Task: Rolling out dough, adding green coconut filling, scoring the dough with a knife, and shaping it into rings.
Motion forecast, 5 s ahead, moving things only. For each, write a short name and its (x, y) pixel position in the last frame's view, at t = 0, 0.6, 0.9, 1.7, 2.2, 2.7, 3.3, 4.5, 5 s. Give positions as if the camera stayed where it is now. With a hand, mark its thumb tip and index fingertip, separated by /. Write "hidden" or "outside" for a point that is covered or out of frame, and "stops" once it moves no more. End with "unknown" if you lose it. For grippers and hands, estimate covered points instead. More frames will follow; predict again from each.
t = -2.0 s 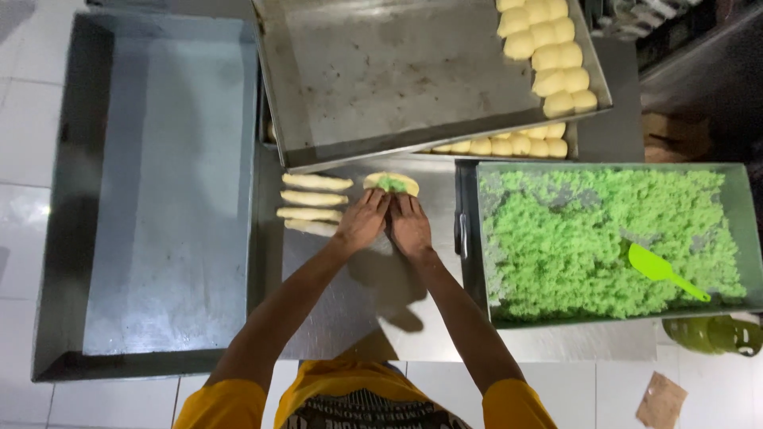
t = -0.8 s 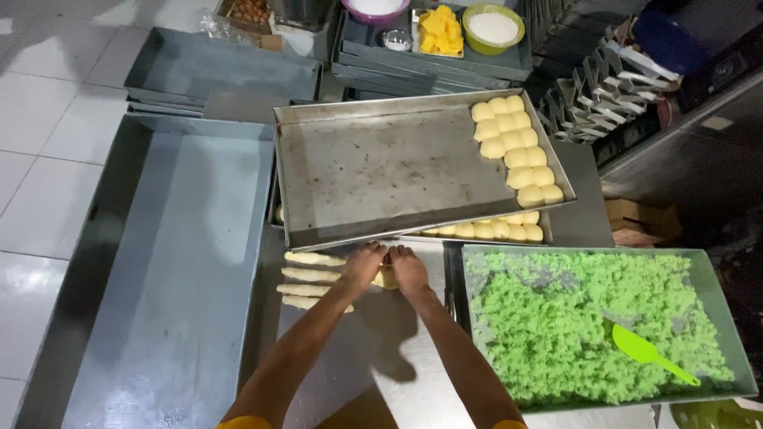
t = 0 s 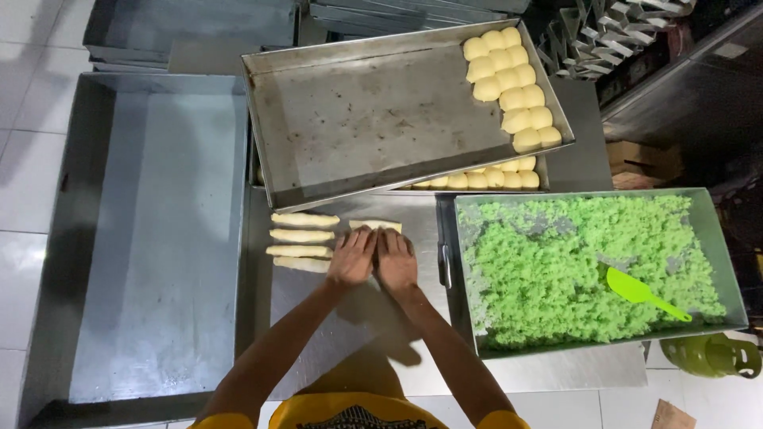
short dough roll with green filling: (376, 226) (374, 222) (373, 228) (375, 228) (374, 230) (372, 242) (388, 202) (390, 229) (390, 229)
pale yellow dough roll: (302, 235) (302, 235) (302, 235) (302, 235) (302, 235) (302, 235) (302, 235) (328, 247) (333, 339)
left hand: (372, 259)/(373, 230) (371, 255)/(370, 227) (370, 257)/(370, 225) (371, 261)/(370, 235) (370, 260)/(367, 236) (352, 244)/(361, 233) (375, 230)/(376, 202) (340, 311)/(329, 286) (353, 307)/(357, 299)
right hand: (380, 252)/(382, 228) (375, 251)/(379, 227) (377, 249)/(380, 228) (377, 258)/(379, 234) (370, 260)/(377, 238) (388, 250)/(386, 236) (413, 212)/(416, 195) (329, 237)/(324, 229) (352, 325)/(335, 312)

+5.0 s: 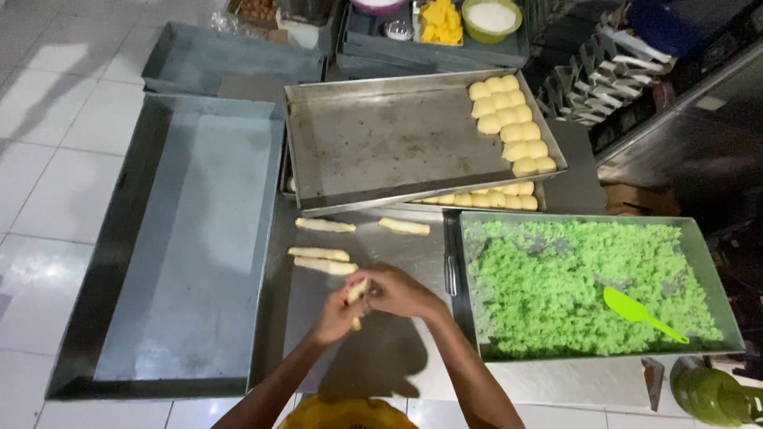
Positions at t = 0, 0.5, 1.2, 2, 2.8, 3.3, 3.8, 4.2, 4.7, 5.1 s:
pale yellow dough roll: (358, 296) (344, 281) (385, 288) (377, 285) (379, 292) (378, 286) (383, 282) (381, 285) (374, 286) (382, 280)
left hand: (367, 298)/(371, 293) (347, 256)/(351, 265) (373, 287)/(363, 271) (388, 316)/(380, 283) (355, 300)/(356, 279) (348, 291)/(346, 277) (355, 287)/(351, 264) (351, 288)/(353, 281) (417, 323)/(420, 289) (382, 311)/(373, 279)
right hand: (368, 307)/(353, 295) (362, 314)/(361, 304) (407, 296)/(410, 274) (382, 316)/(386, 284) (409, 307)/(406, 285) (417, 292)/(417, 278) (414, 291)/(417, 273) (415, 291)/(411, 281) (443, 273)/(449, 251) (442, 286)/(452, 275)

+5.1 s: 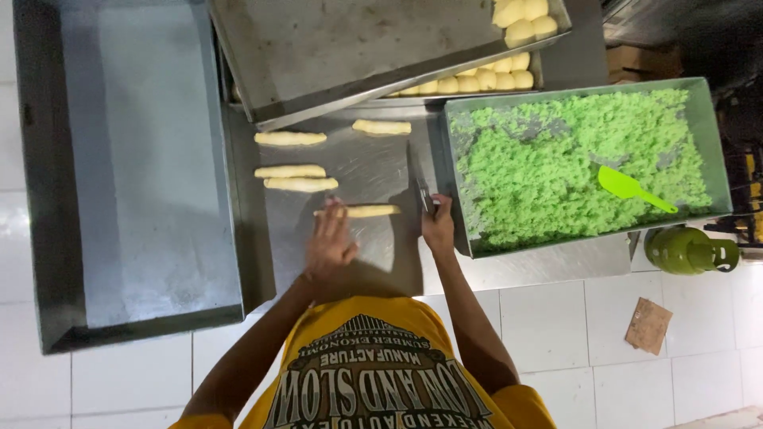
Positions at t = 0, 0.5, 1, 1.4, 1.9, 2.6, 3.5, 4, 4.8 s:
kitchen knife: (421, 186) (397, 231) (356, 240) (347, 240) (353, 234) (357, 236) (361, 232) (363, 231) (381, 228)
left hand: (362, 242)/(348, 211) (326, 233)/(311, 207) (322, 222)/(316, 212) (322, 223)/(316, 212) (319, 222)/(315, 213) (318, 223)/(314, 213) (338, 225)/(329, 205) (345, 225)/(335, 202) (357, 222)/(350, 209)
right hand: (423, 208)/(433, 195) (407, 246)/(403, 240) (382, 262)/(368, 237) (374, 260)/(356, 233) (376, 257)/(366, 231) (384, 257)/(367, 232) (389, 256)/(373, 231) (394, 258)/(374, 233) (412, 257)/(391, 233)

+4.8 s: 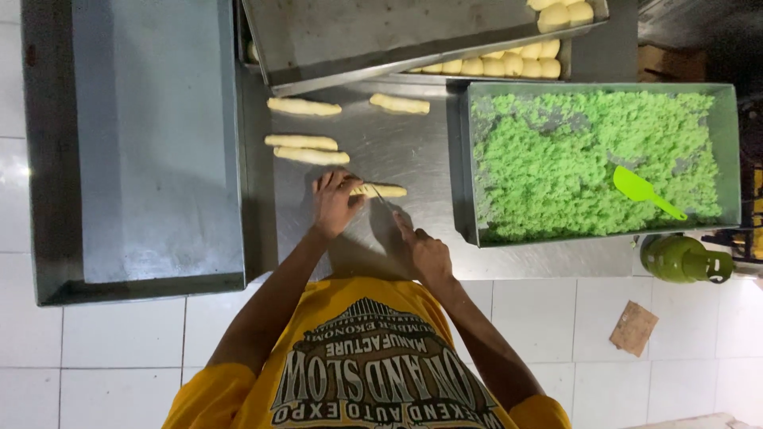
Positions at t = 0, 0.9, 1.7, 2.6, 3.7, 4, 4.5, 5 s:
kitchen knife: (391, 210) (395, 211) (408, 216) (410, 214) (449, 166) (446, 140) stops
left hand: (365, 201)/(359, 187) (373, 200)/(369, 183) (379, 201)/(377, 182) (390, 196)/(387, 183) (342, 209)/(342, 190) (323, 205)/(320, 185) (327, 193)/(324, 189) (315, 211)/(315, 199)
right hand: (418, 241)/(399, 216) (416, 241)/(401, 214) (427, 249)/(414, 219) (428, 246)/(416, 216) (441, 198)/(442, 174) (417, 194)/(418, 175) (407, 193)/(411, 188) (406, 210)/(407, 200)

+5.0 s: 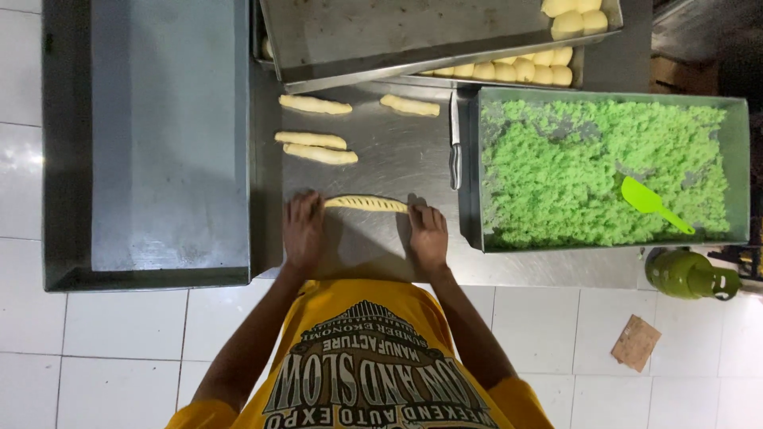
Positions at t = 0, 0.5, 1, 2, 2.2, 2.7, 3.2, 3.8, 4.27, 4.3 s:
pale yellow dough roll: (366, 204) (364, 209) (362, 213) (370, 214) (367, 223) (370, 232) stops
left hand: (322, 216)/(323, 205) (338, 228)/(312, 195) (335, 233)/(310, 203) (327, 189)/(337, 194) (321, 202)/(333, 208) (359, 194)/(357, 201) (368, 201)/(367, 208) (368, 205)/(366, 207) (366, 203)/(361, 211) (369, 205)/(361, 212)
right hand: (412, 220)/(413, 209) (393, 236)/(417, 203) (399, 229)/(413, 199) (413, 193)/(409, 194) (414, 200)/(411, 202) (378, 201)/(376, 202) (373, 205)/(373, 195) (378, 207)/(375, 203) (385, 207)/(377, 199) (386, 207)/(377, 199)

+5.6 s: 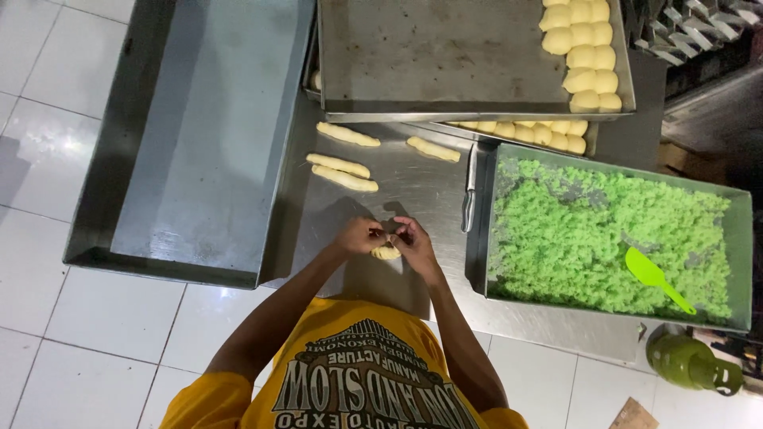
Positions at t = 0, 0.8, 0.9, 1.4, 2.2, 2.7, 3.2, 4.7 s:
pale yellow dough roll: (385, 248) (311, 254) (279, 254) (199, 262) (195, 252) (152, 283) stops
pale yellow dough roll: (345, 179) (345, 179) (345, 179) (345, 179) (345, 179) (345, 179) (345, 179) (359, 232)
large blue-grey baking tray: (200, 117) (200, 117) (200, 117) (200, 117) (200, 117) (209, 132) (183, 175) (165, 164)
left hand: (385, 236)/(382, 235) (331, 227)/(334, 217) (303, 224)/(303, 213) (227, 238)/(231, 237) (236, 241)/(234, 241) (294, 219)/(282, 221) (257, 269)/(254, 275) (344, 244)/(348, 219)
right hand: (391, 236)/(393, 218) (355, 224)/(350, 227) (330, 218)/(328, 221) (243, 234)/(255, 236) (239, 233)/(246, 229) (310, 221)/(304, 212) (379, 224)/(377, 218) (373, 248)/(378, 219)

